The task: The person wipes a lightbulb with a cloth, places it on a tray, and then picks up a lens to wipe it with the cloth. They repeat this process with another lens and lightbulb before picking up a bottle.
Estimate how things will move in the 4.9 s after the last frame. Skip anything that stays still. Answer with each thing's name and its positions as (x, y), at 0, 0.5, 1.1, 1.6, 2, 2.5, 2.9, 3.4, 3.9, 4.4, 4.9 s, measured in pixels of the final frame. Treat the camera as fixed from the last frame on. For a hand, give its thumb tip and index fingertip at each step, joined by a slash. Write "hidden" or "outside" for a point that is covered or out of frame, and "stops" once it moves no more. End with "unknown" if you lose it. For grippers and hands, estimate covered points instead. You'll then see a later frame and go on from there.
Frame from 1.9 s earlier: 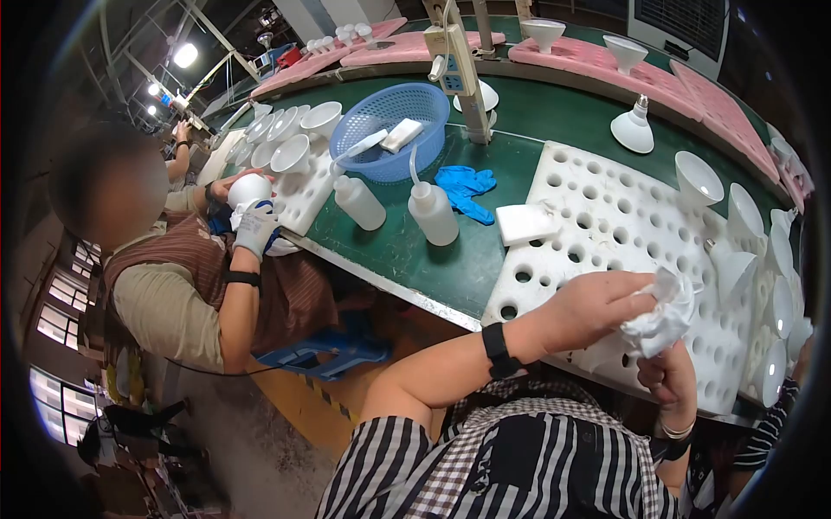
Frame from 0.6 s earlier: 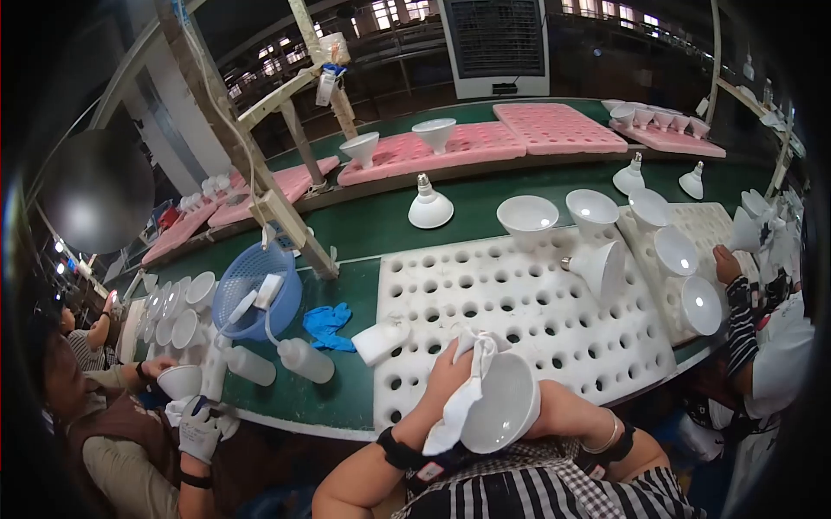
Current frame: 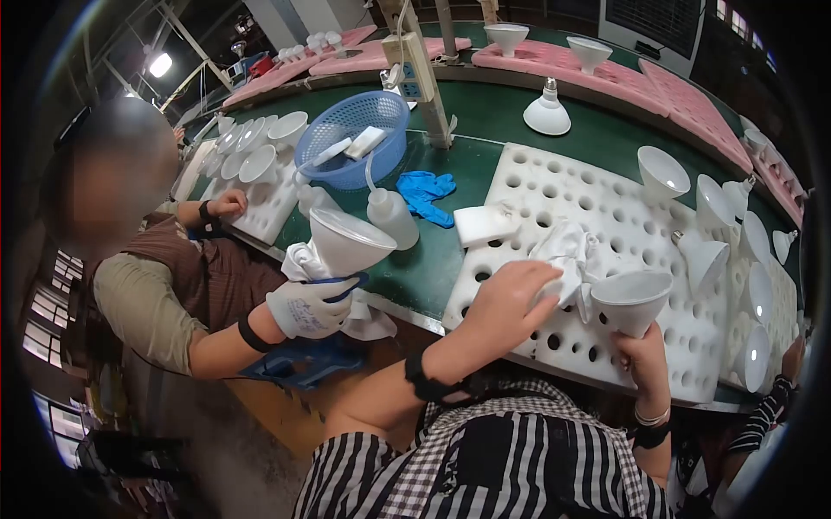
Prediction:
white reflector lightbulb: (631, 300) (624, 301) (623, 300) (623, 299) (625, 297) (679, 297) (708, 308) (684, 313) (654, 310) (625, 337) (674, 291)
white reflector lightbulb: (347, 243) (370, 238) (390, 266) (436, 275) (453, 257) (567, 257) (643, 297) (602, 310) (588, 302) (587, 288) (661, 73)
left hand: (550, 296)/(551, 265) (345, 264)/(315, 203) (366, 302)/(389, 238) (404, 290)/(416, 233) (408, 271)/(432, 224) (515, 275)/(545, 223) (607, 327)/(629, 261) (606, 297)/(601, 264) (578, 282)/(575, 250) (600, 310)/(582, 241) (678, 61)/(639, 12)
right hand: (616, 337)/(617, 323) (614, 337)/(614, 326) (613, 339)/(615, 322) (613, 338)/(617, 317) (614, 335)/(618, 314) (640, 323)/(635, 288) (670, 321)/(677, 291) (656, 330)/(668, 294) (618, 336)/(624, 302) (615, 341)/(624, 289) (668, 290)/(667, 248)

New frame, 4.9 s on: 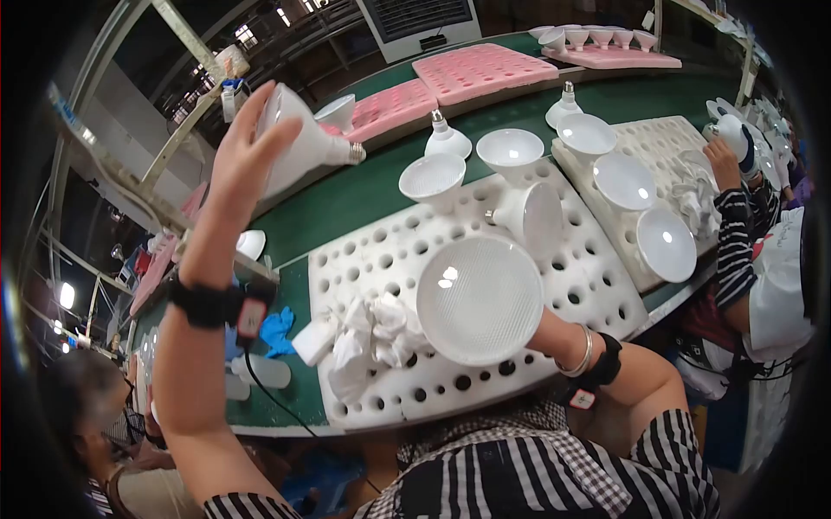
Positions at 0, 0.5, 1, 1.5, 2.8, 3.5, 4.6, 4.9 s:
white reflector lightbulb: (480, 300) (534, 278) (538, 277) hidden (453, 410) (453, 395) (462, 393) (458, 390)
white reflector lightbulb: (299, 143) (379, 71) (398, 84) (394, 67) hidden hidden hidden hidden
left hand: (293, 121)/(272, 91) (390, 65)/(367, 54) (406, 70)/(391, 66) (367, 97)/(365, 90) (413, 434)/(423, 412) (421, 427)/(427, 391) (434, 419)/(449, 368) (427, 426)/(435, 375)
right hand: (466, 308)/(448, 266) (514, 228)/(494, 214) (548, 229)/(523, 221) unknown

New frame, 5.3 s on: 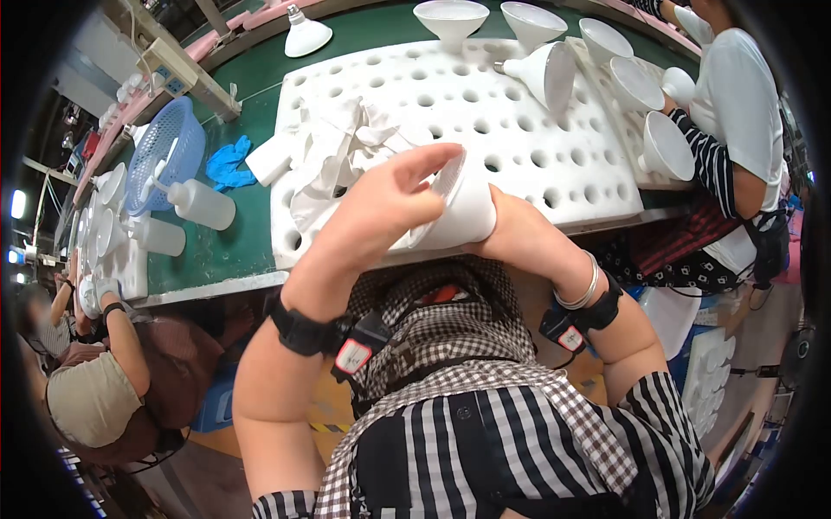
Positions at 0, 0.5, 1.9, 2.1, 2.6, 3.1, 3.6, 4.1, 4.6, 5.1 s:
white cloth: (344, 149) (344, 149) (344, 149) (344, 149) (384, 165) (517, 157) (342, 195) (470, 145) (572, 174) (414, 105)
white reflector lightbulb: (458, 205) (457, 206) (459, 197) (461, 189) (464, 182) (490, 211) (476, 183) (484, 221) (480, 143) (491, 188)
left hand: (444, 208)/(459, 157) (448, 193)/(462, 144) (424, 217)/(449, 152) (389, 219)/(406, 174) (355, 160)/(346, 145) (513, 150)/(503, 144) (316, 186)/(304, 170) (489, 134)/(487, 134) (547, 234)/(586, 189) (421, 110)/(401, 94)
right hand: (464, 246)/(462, 197) (462, 244)/(464, 199) (461, 248)/(450, 198) (471, 244)/(456, 202) (466, 234)/(462, 190) (460, 238)/(454, 211) (486, 236)/(475, 197) (491, 234)/(490, 180) (464, 188)/(465, 144) (472, 187)/(466, 154)

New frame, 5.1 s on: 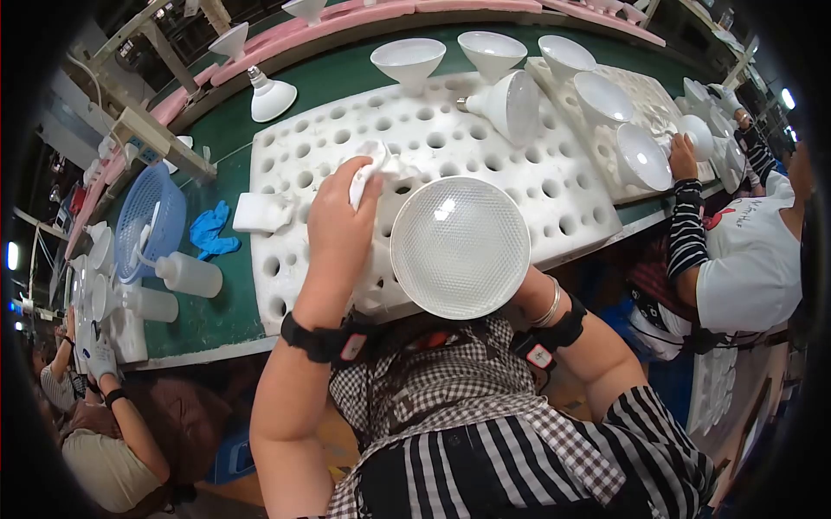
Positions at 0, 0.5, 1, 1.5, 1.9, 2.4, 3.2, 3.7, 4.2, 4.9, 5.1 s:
white reflector lightbulb: (460, 248) (444, 268) (440, 266) (444, 266) (442, 271) (455, 239) (459, 222) (457, 242) (448, 249) (453, 250) (450, 242)
white sponge: (262, 213) (262, 213) (262, 213) (262, 213) (262, 213) (269, 208) (486, 272) (449, 238) (408, 227) (413, 206) (438, 269)
left hand: (381, 181)/(361, 162) (434, 268)/(394, 201) (417, 279)/(396, 213) (420, 279)/(399, 212) (416, 286)/(397, 214) (252, 212)/(259, 177) (464, 309)/(476, 267) (431, 271)/(438, 231) (401, 274)/(403, 239) (412, 240)/(417, 203) (427, 312)/(434, 279)
right hand: (440, 251)/(433, 214) (436, 268)/(427, 236) (432, 268)/(425, 238) (436, 269)/(429, 238) (436, 266)/(426, 239) (438, 267)/(431, 205) (463, 237)/(441, 212) (434, 252)/(428, 217) (437, 258)/(431, 225) (433, 258)/(429, 222) (437, 252)/(431, 222)

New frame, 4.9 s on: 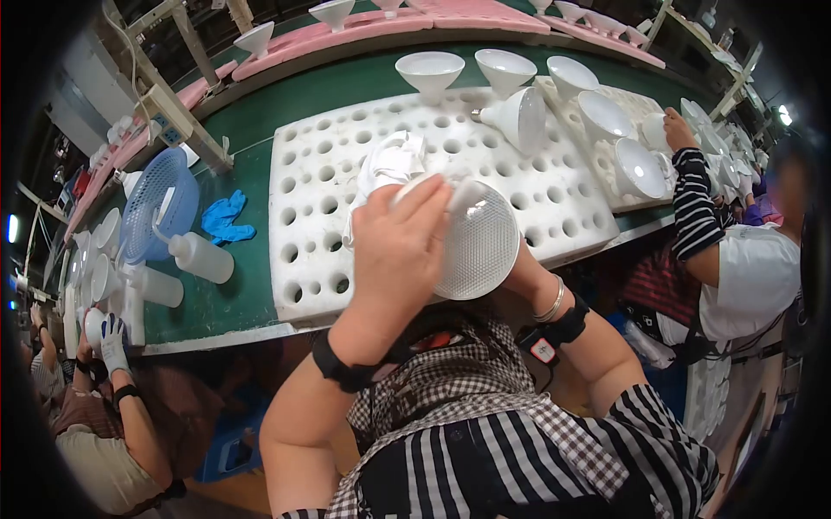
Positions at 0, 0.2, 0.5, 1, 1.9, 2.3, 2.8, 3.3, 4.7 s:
white reflector lightbulb: (470, 241) (468, 234) (476, 244) (464, 255) (458, 265) (470, 259) (425, 243) (439, 267) (460, 227)
white sponge: (441, 193) (463, 250) (447, 192) (428, 197) (443, 191) (447, 193) (504, 249) (438, 200) (437, 236)
left hand: (440, 222)/(448, 188) (452, 289)/(461, 256) (449, 224)/(458, 192) (410, 219)/(414, 190) (426, 224)/(432, 197) (430, 229)/(438, 200) (491, 295)/(516, 274) (414, 220)/(420, 202) (432, 281)/(439, 245)
right hand: (452, 247)/(448, 216) (456, 241)/(450, 215) (452, 249)/(449, 217) (445, 266)/(440, 231) (449, 263)/(450, 244) (456, 258)/(451, 239) (450, 277)/(444, 255) (450, 259)/(450, 248) (442, 241)/(438, 212)

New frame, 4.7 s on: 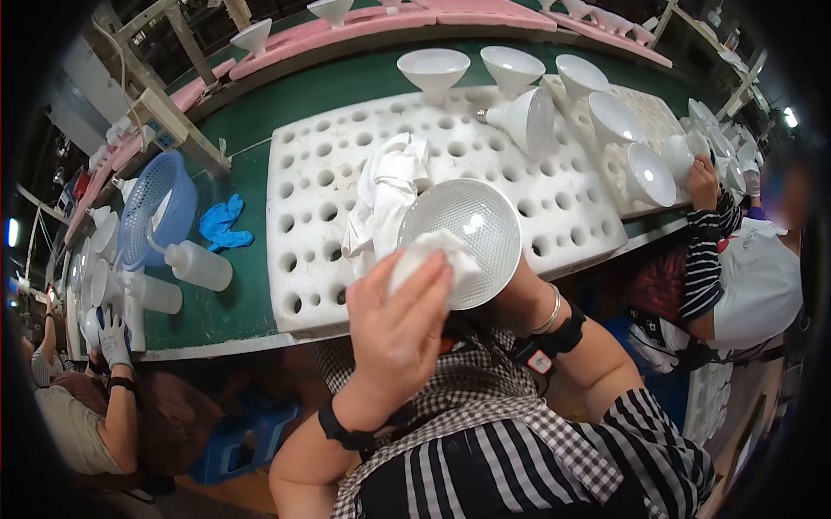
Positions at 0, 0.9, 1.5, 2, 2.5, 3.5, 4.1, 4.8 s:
white reflector lightbulb: (465, 239) (468, 252) (489, 267) (481, 284) (466, 286) (466, 275) (449, 261) (425, 225)
white sponge: (441, 258) (435, 185) (496, 219) (492, 223) (443, 205) (441, 219) (433, 192) (499, 239)
left hand: (436, 301)/(443, 264) (417, 219)/(419, 185) (482, 258)/(494, 223) (481, 249)/(492, 216) (427, 225)/(427, 199) (426, 255)/(429, 219) (422, 224)/(423, 197) (487, 278)/(508, 244)
right hand: (446, 254)/(442, 222) (444, 271)/(442, 222) (448, 264)/(439, 237) (450, 264)/(449, 243) (450, 281)/(435, 258) (449, 286)/(437, 257) (437, 266)/(444, 243) (435, 263)/(436, 244)

